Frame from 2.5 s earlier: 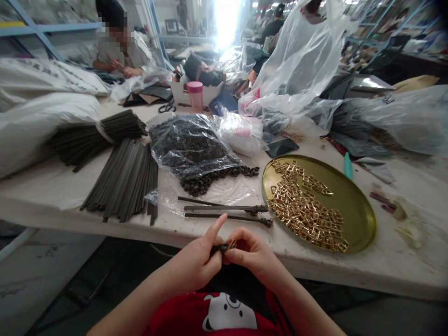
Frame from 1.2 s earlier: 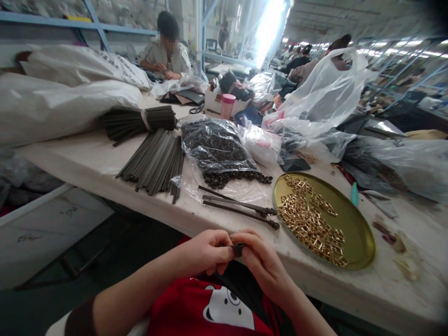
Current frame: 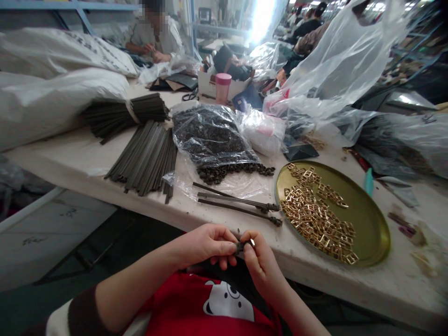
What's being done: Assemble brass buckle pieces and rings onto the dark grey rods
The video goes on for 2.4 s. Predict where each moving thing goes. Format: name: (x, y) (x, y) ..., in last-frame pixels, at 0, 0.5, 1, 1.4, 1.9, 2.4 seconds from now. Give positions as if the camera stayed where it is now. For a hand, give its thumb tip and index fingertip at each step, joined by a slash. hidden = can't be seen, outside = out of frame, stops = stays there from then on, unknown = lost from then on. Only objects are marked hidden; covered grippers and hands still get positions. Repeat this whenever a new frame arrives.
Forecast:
dark grey strap with brass buckle: (240, 247) (234, 265) (234, 276) (233, 273) (244, 259) (253, 221)
left hand: (239, 249)/(237, 252) (231, 270)/(237, 261) (233, 281)/(222, 296) (231, 274)/(222, 289) (239, 265)/(232, 278) (246, 226)/(247, 218)
right hand: (246, 246)/(242, 246) (243, 264)/(237, 264) (243, 273)/(238, 275) (243, 271)/(237, 272) (250, 262)/(239, 255) (269, 226)/(264, 218)

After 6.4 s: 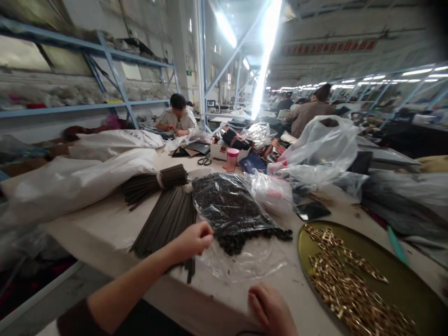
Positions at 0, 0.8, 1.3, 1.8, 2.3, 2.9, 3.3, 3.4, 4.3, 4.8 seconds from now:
dark grey slotted strap: hidden outside (263, 329) (255, 335) (257, 319) (257, 310) (256, 317) (257, 313) (263, 317) (263, 335)
left hand: (207, 241)/(207, 242) outside (210, 311)/(205, 311) (286, 326)/(281, 325) (274, 316)/(272, 316) (261, 316)/(271, 317) (256, 323)/(268, 324) (256, 319)/(267, 319) (261, 329)/(272, 324) outside
right hand: (254, 299)/(252, 305) outside outside (287, 298)/(291, 317) (273, 294)/(274, 308) (267, 306)/(259, 311) (265, 311)/(255, 316) (265, 310)/(254, 312) (271, 313)/(267, 316) (276, 333)/(270, 333)

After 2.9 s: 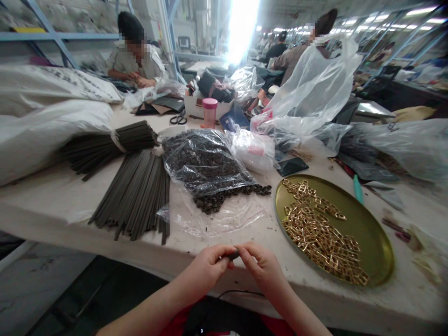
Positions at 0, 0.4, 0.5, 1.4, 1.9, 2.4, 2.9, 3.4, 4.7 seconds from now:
dark grey slotted strap: (228, 256) (228, 261) (229, 257) (234, 260) (232, 276) (234, 267) (231, 252) (228, 257) (226, 243)
left hand: (232, 260)/(242, 259) (227, 266)/(239, 264) (227, 263)/(238, 261) (231, 271)/(242, 264) (231, 288)/(243, 278) (233, 278)/(243, 270) (228, 256)/(237, 258) (227, 254)/(227, 268) (220, 249)/(227, 252)
right hand: (239, 251)/(231, 256) (237, 255)/(228, 259) (237, 254)/(227, 257) (242, 256)/(238, 259) (245, 272)/(240, 272) (243, 264)/(242, 268) (241, 255)/(240, 256) (235, 261)/(236, 268) (261, 184)/(258, 184)

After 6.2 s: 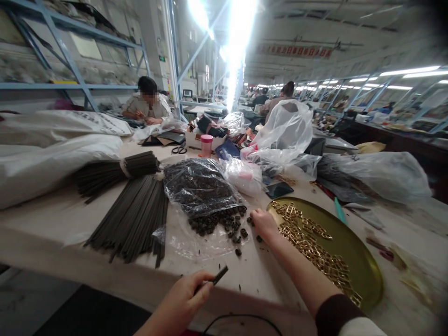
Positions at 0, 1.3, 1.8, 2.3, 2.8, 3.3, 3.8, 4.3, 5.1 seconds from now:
dark grey slotted strap: (214, 279) (209, 249) (201, 269) (217, 279) (224, 286) (231, 299) (248, 284) (246, 262) (235, 264)
small dark keeper ring: hidden hidden (213, 272) (227, 268) (229, 283) (244, 288) hidden hidden hidden
brass buckle: hidden hidden hidden hidden hidden hidden hidden (285, 223) (242, 275)
left hand: (214, 286)/(219, 288) (209, 248)/(212, 251) (200, 269)/(204, 275) (215, 281)/(219, 292) (224, 289)/(218, 306) (226, 308)/(226, 322) (236, 296)/(234, 273) (244, 266)/(241, 281) (242, 273)/(239, 281)
right hand: (255, 217)/(252, 219) (209, 281)/(207, 276) (216, 275)/(213, 277) (229, 270)/(230, 269) (231, 286)/(234, 291) (242, 293)/(239, 288) (237, 296)/(236, 288) (282, 226)/(283, 227) (244, 264)/(242, 273)

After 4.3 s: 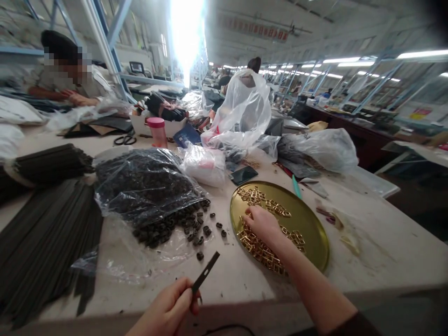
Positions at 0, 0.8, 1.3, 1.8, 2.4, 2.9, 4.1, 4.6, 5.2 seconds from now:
dark grey slotted strap: (201, 278) (178, 297) (175, 295) (181, 292) (184, 302) (179, 299) (189, 301) (188, 303) (182, 306)
brass buckle: (247, 214) (185, 313) (178, 321) (184, 310) (188, 319) (183, 318) (191, 313) (191, 315) (184, 329)
left hand: (197, 287)/(196, 303) (185, 310)/(185, 316) (177, 318)/(181, 316) (181, 310)/(181, 316) (184, 321)/(180, 329) (182, 318)/(179, 326) (184, 321)/(181, 329) (186, 322)/(181, 331) (182, 326)/(177, 335)
right hand: (245, 218)/(246, 218) (184, 301)/(188, 305) (176, 324)/(183, 316) (180, 313)/(185, 311) (189, 317)/(187, 317) outside/(184, 310) (188, 321)/(184, 319) (188, 320)/(189, 303) (190, 332)/outside

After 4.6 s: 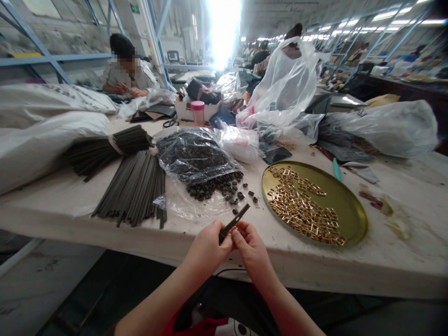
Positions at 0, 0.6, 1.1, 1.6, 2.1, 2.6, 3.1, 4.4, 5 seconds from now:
brass buckle: (234, 231) (231, 234) (230, 233) (231, 237) (232, 235) (230, 232) (229, 233) (231, 236) (247, 219)
right hand: (233, 231)/(232, 226) (235, 237)/(230, 239) (234, 238)/(228, 239) (233, 236)/(228, 236) (235, 234)/(231, 236) (235, 239)/(229, 237) (232, 235)/(230, 235) (234, 237)/(232, 239) (248, 220)/(247, 218)

